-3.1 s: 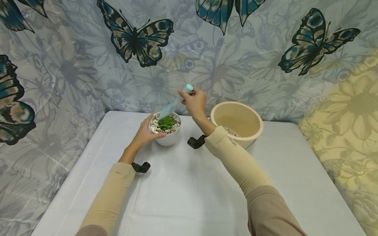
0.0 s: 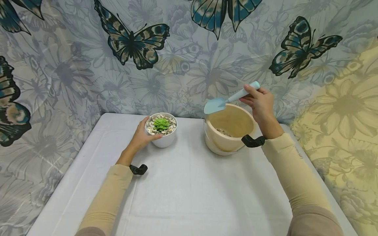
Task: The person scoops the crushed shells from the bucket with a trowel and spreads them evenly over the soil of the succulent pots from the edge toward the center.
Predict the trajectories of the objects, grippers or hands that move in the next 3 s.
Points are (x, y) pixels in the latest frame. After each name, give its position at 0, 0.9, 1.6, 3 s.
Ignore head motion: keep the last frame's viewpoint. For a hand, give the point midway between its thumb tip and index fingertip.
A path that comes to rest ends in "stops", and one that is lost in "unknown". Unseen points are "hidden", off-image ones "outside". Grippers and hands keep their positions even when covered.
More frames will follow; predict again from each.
light blue plastic trowel: (230, 100) (237, 111) (227, 121) (231, 126)
right hand: (251, 85) (252, 98) (237, 112) (250, 114)

